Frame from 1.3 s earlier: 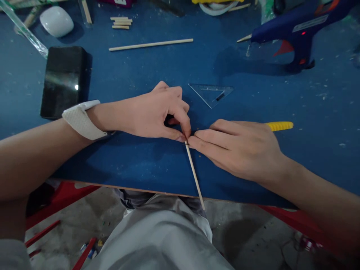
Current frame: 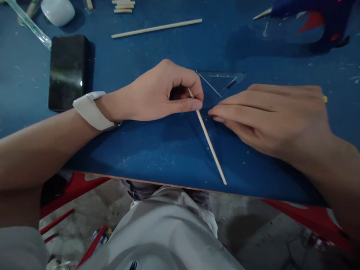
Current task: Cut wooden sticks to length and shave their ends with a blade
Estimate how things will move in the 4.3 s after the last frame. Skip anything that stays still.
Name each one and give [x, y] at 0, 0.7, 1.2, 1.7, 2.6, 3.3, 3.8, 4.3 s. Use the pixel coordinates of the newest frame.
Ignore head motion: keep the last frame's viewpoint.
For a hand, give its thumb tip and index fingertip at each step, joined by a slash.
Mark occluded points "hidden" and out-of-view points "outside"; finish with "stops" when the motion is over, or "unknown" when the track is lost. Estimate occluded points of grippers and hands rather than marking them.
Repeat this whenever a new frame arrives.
long wooden stick: [207, 137] [211, 123] [212, 119] [206, 132] stops
yellow-handled craft knife: [325, 99] [316, 108] [341, 105] [227, 115] hidden [337, 99] [357, 90] [342, 98]
left hand: [213, 108]/[194, 111] [234, 102]/[209, 89] [243, 85]/[197, 103] [243, 103]/[201, 114] [217, 97]/[190, 110] [245, 98]/[189, 107] [247, 96]/[192, 111] [248, 100]/[195, 114]
right hand: [219, 113]/[205, 114] [201, 123]/[218, 131] [213, 122]/[214, 117] [221, 108]/[216, 112] [219, 109]/[209, 114] [213, 110]/[203, 116] [220, 110]/[216, 116] [222, 110]/[206, 110]

